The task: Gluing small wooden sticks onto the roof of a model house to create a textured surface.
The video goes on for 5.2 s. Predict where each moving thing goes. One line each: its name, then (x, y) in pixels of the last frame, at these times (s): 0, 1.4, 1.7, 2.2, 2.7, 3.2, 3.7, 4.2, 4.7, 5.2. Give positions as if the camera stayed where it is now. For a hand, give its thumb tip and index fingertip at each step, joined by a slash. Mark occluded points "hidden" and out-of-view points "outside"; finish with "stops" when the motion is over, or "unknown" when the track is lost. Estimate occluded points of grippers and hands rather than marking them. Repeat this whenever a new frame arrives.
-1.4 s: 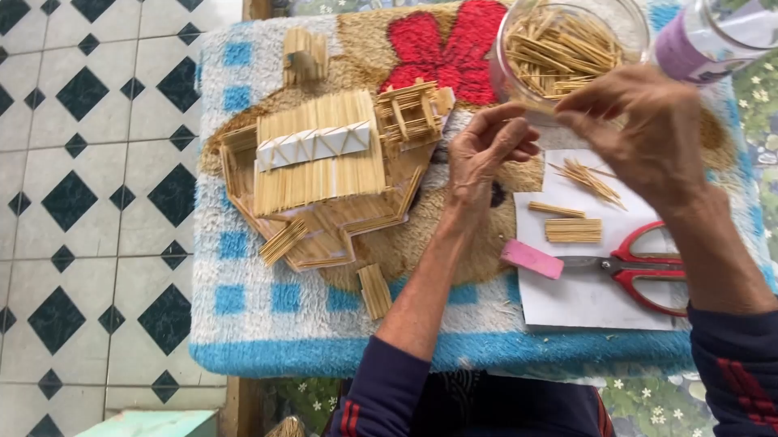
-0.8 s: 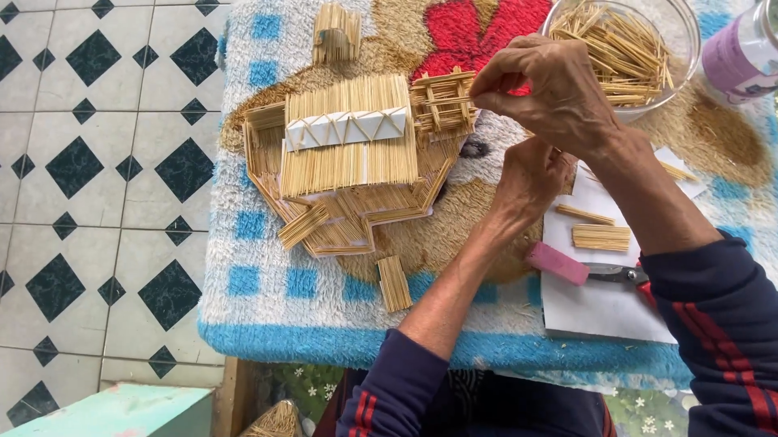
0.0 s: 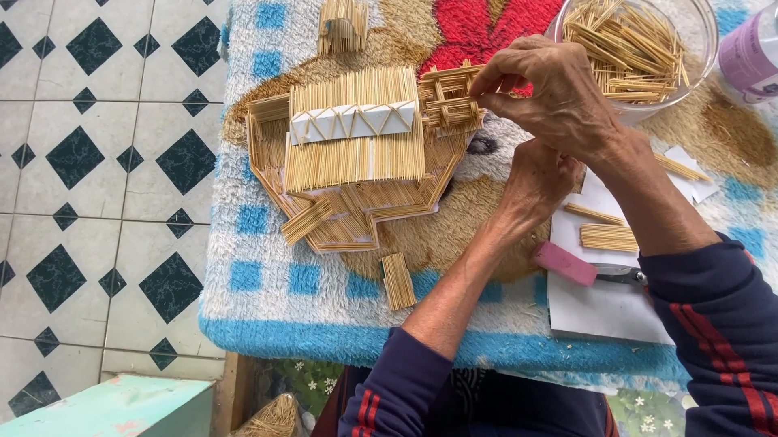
left hand: (565, 157)/(558, 167) (554, 164)/(553, 169) (559, 164)/(559, 167) (557, 161)/(554, 166) (602, 146)/(610, 138) (613, 146)/(621, 144) (608, 146)/(613, 141) (596, 144)/(609, 137) (593, 147)/(588, 153) (569, 158)/(568, 158)
right hand: (476, 96)/(473, 90) (460, 95)/(457, 90) (461, 97)/(461, 90) (464, 93)/(458, 89) (588, 88)/(592, 80) outside outside unknown

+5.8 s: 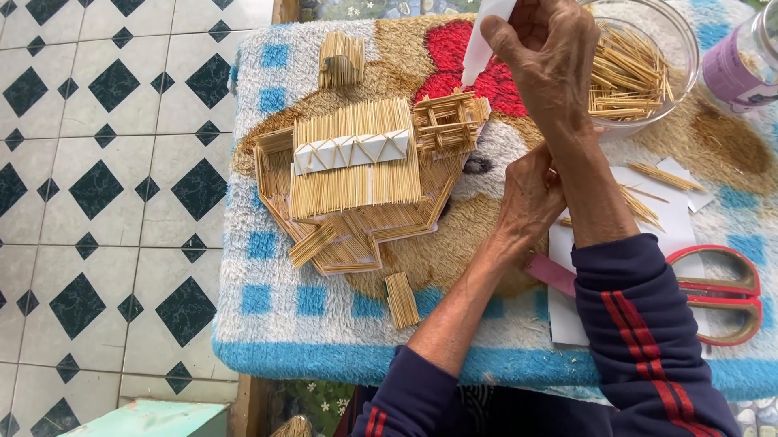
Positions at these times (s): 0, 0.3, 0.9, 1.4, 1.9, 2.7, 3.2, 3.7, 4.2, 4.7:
translucent white glue bottle: (485, 35) (483, 40) (483, 47) (477, 49) (475, 49) (479, 50) (480, 53) stops
right hand: (486, 20)/(498, 27) (486, 20)/(500, 40) (486, 22)/(504, 48) (484, 20)/(495, 26) (482, 24)/(507, 17) (494, 25)/(526, 6) (496, 30)/(532, 13) stops

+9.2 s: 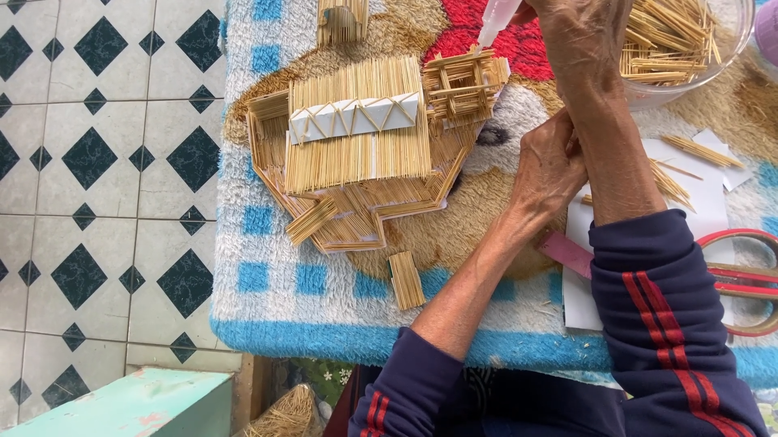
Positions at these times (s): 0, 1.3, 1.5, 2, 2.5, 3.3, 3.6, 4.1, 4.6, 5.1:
translucent white glue bottle: (500, 13) (499, 15) (500, 15) (501, 14) (478, 11) (464, 19) (464, 20) stops
left hand: (581, 140)/(584, 145) (582, 140)/(586, 143) (585, 138)/(587, 144) (587, 134)/(589, 141) (584, 137)/(578, 151) (583, 136)/(567, 155) (586, 139)/(584, 142) (582, 135)/(566, 155) (583, 136)/(569, 152) (585, 136)/(581, 146)
right hand: outside outside outside outside outside outside outside outside outside (519, 3)/outside

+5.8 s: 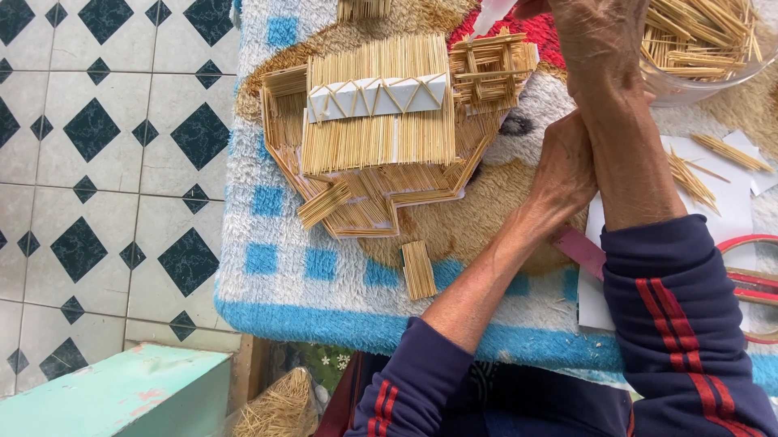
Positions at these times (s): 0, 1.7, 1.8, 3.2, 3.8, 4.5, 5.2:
translucent white glue bottle: (494, 11) hidden hidden (555, 21) (552, 25) stops
left hand: (612, 129)/(607, 141) (614, 137)/(603, 150) (613, 137)/(610, 148) (622, 145)/(606, 157) stops

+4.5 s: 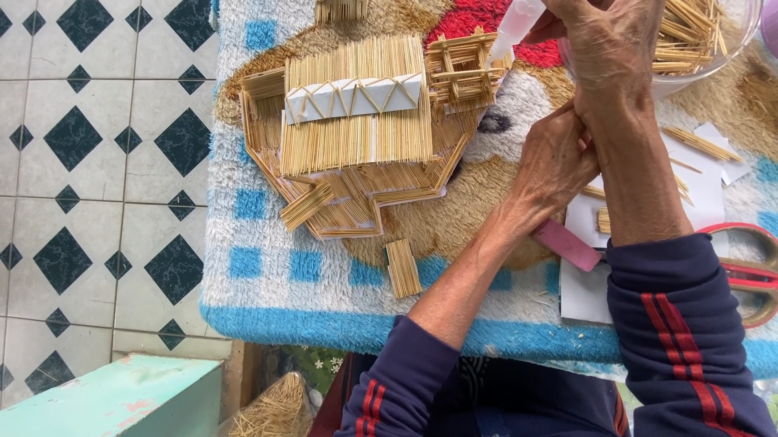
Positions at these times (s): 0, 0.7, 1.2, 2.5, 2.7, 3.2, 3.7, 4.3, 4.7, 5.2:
translucent white glue bottle: (519, 21) (518, 22) (520, 21) (519, 23) (519, 24) (494, 24) (481, 28) stops
left hand: (596, 138)/(578, 150) (598, 136)/(578, 150) (599, 135)/(582, 147) (598, 136)/(580, 147) (599, 138)/(582, 149) (598, 135)/(579, 157) (608, 135)/(626, 105) (606, 138)/(633, 114) (598, 135)/(616, 123) (597, 136)/(603, 139)
right hand: outside/(547, 0) outside outside outside outside outside outside outside outside outside

